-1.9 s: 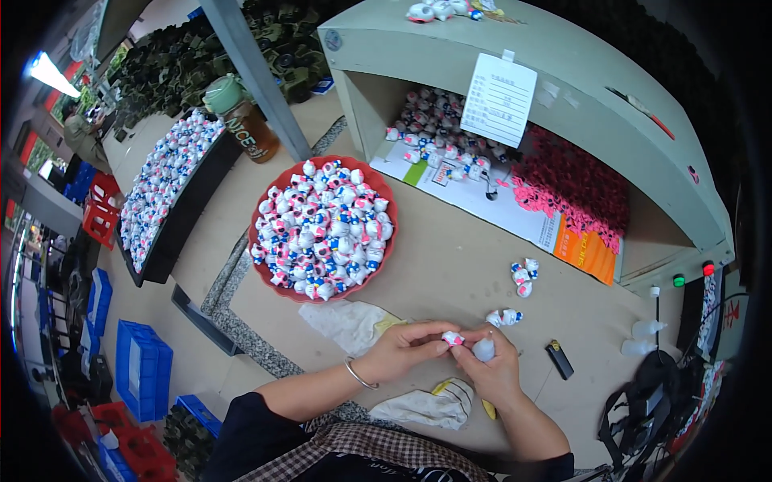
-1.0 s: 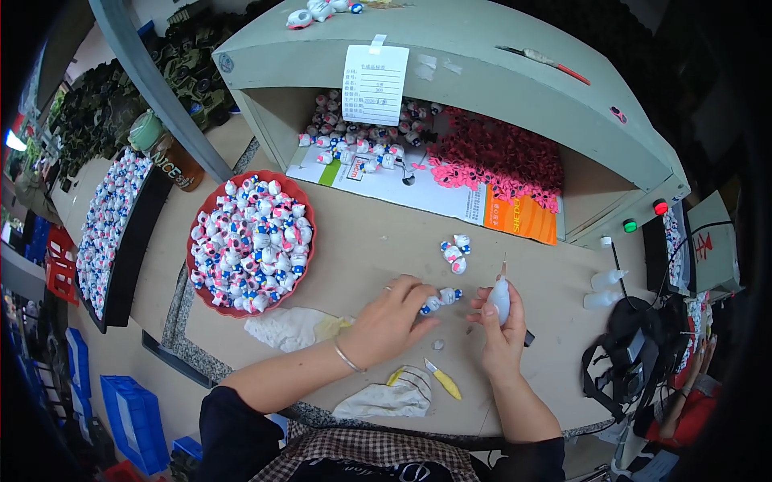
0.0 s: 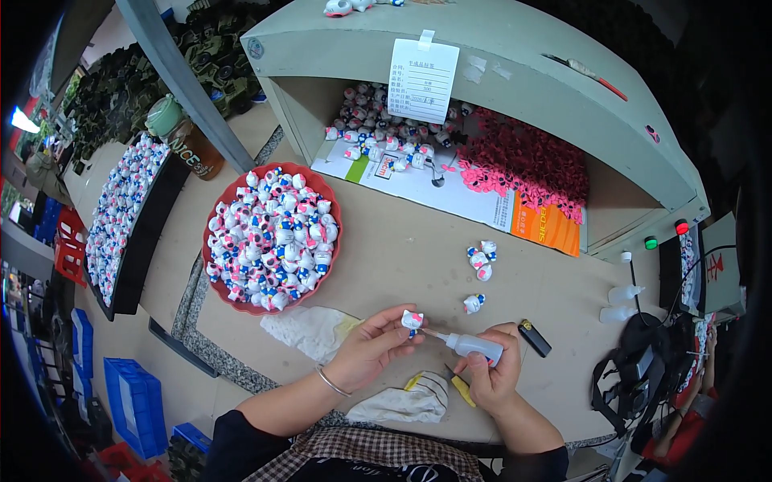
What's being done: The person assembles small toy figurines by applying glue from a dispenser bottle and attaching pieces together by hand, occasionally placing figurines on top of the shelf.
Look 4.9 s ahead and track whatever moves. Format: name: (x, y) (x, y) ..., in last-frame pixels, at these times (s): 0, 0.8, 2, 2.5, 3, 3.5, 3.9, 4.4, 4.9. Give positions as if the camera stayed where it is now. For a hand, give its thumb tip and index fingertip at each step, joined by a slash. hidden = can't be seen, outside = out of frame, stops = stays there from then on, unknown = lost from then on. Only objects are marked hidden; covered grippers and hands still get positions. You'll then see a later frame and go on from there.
translucent glue bottle: (475, 348) (469, 347) (474, 347) (476, 349) (467, 349) (486, 339) (430, 413) (445, 401) (461, 387)
white rag with dark stripes: (402, 401) (402, 401) (402, 401) (402, 401) (402, 401) (402, 401) (394, 407) (409, 355) (398, 410)
right hand: (471, 353)/(481, 336) (461, 352)/(475, 337) (465, 350)/(478, 338) (466, 352)/(479, 340) (458, 354)/(471, 340) (477, 343)/(487, 331) (435, 410)/(426, 394) (431, 360)/(421, 339) (447, 389)/(438, 372)

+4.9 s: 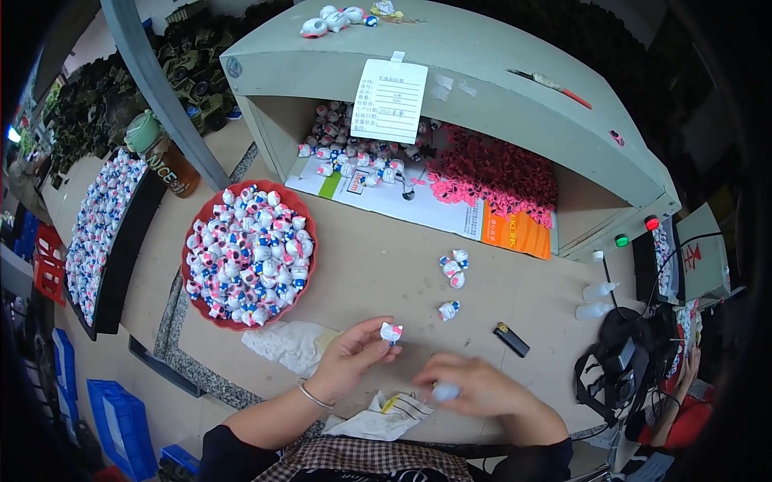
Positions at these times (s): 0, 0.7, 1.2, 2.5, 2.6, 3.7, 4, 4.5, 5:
translucent glue bottle: (445, 392) (449, 226) (483, 292) (437, 339) (436, 338) (384, 405) (378, 407) (381, 399) (381, 397)
yellow craft knife: (445, 393) (445, 393) (445, 393) (445, 393) (445, 393) (444, 389) (461, 378) (430, 356) (429, 353)
tiny pink toy glasses: hidden hidden (455, 279) (408, 338) (407, 336) hidden hidden hidden hidden
left hand: (384, 346)/(391, 320) (382, 343)/(387, 318) (383, 341)/(387, 314) (390, 348)/(400, 325) (390, 347)/(401, 325) (376, 388)/(394, 379) (383, 379)/(399, 372) (395, 369)/(409, 355) (401, 368)/(412, 349)
right hand: (431, 395)/(421, 378) (460, 231)/(455, 220) (460, 288)/(460, 274) (406, 346)/(413, 338) (407, 345)/(413, 336) (438, 407)/(447, 389) (454, 388)/(460, 373) (435, 361)/(435, 344) (434, 356)/(437, 345)

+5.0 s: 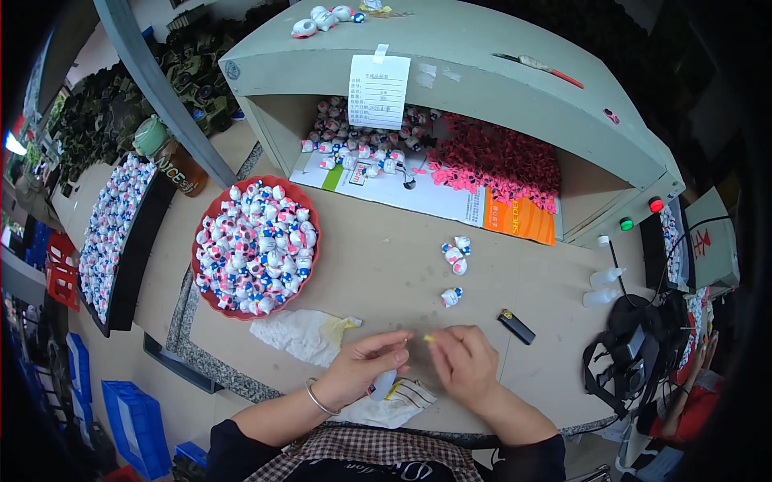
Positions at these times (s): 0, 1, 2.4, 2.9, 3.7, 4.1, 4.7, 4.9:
translucent glue bottle: (382, 383) (384, 381) (428, 357) (483, 240) (448, 321) (449, 332) stops
white cat figurine: (451, 296) (451, 296) (451, 296) (446, 296) (391, 320) stops
white cat figurine: (460, 266) (460, 266) (460, 266) (460, 266) (454, 329) (434, 312) stops
yellow craft knife: (428, 339) (419, 341) hidden (433, 365) stops
left hand: (402, 354)/(413, 336) (395, 348)/(413, 329) (408, 328)/(422, 323) (440, 314)/(453, 301) (386, 329)/(393, 301) stops
right hand: (435, 341)/(436, 330) (430, 338)/(433, 329) (418, 374)/(418, 344) (477, 246)/(482, 235) (449, 332)/(447, 312) (450, 334)/(454, 320) stops

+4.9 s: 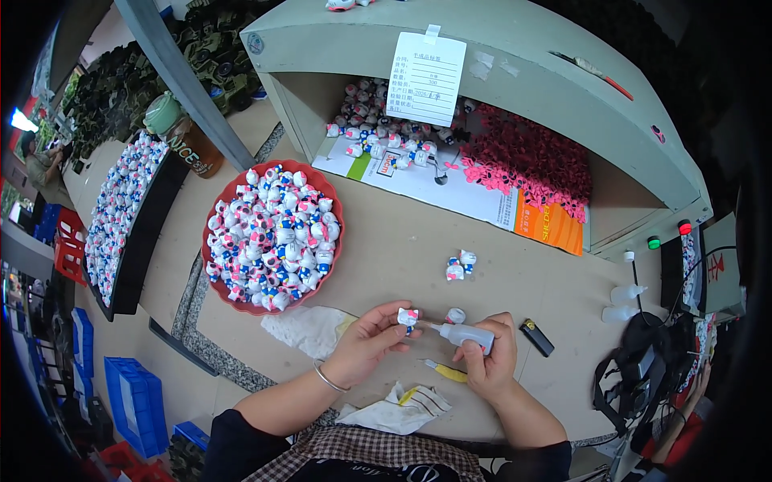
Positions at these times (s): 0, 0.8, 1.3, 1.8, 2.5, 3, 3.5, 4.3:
translucent glue bottle: (468, 337) (469, 340) (470, 339) (467, 337) (485, 336) (519, 208) (460, 195) (531, 225)
white cat figurine: (408, 319) (406, 317) (409, 318) (411, 320) (413, 319) (415, 323) (414, 319) (428, 308)
left hand: (401, 329)/(409, 304) (401, 328)/(407, 303) (405, 331)/(409, 305) (407, 333)/(412, 306) (410, 335)/(414, 307) (410, 336)/(416, 309) (411, 330)/(416, 303) (423, 320)/(432, 293)
right hand: (469, 339)/(474, 330) (470, 341)/(477, 332) (470, 341)/(476, 332) (466, 340)/(473, 330) (475, 342)/(487, 329) (503, 212)/(506, 204) (469, 202)/(460, 184) (520, 225)/(518, 219)

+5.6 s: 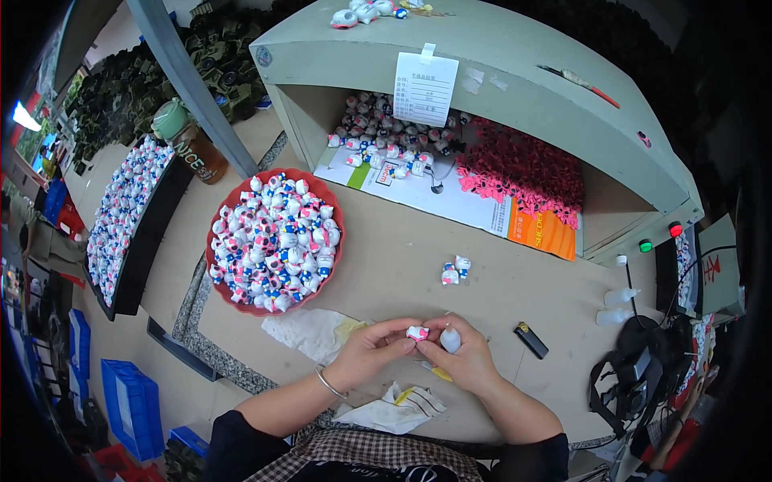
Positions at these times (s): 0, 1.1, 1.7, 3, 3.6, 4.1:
translucent glue bottle: (450, 340) (510, 307) (509, 313) (469, 342) stops
white cat figurine: (450, 275) (450, 275) (451, 276) (407, 322) stops
left hand: (409, 342)/(420, 322) (261, 241)/(258, 228) (449, 287)/(451, 268) (399, 330)/(410, 309) stops
right hand: (422, 343)/(426, 330) (488, 311)/(498, 286) (495, 314)/(498, 299) (469, 344)/(474, 330) stops

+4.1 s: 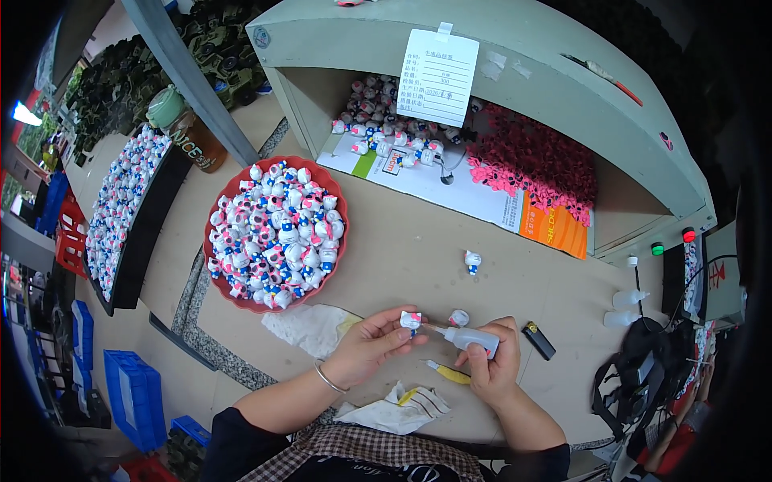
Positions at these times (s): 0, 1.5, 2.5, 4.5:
translucent glue bottle: (473, 341) (466, 344) (495, 196) (463, 343)
right hand: (470, 344)/(478, 331) (463, 346)/(472, 333) (492, 200)/(494, 183) (432, 341)/(435, 335)

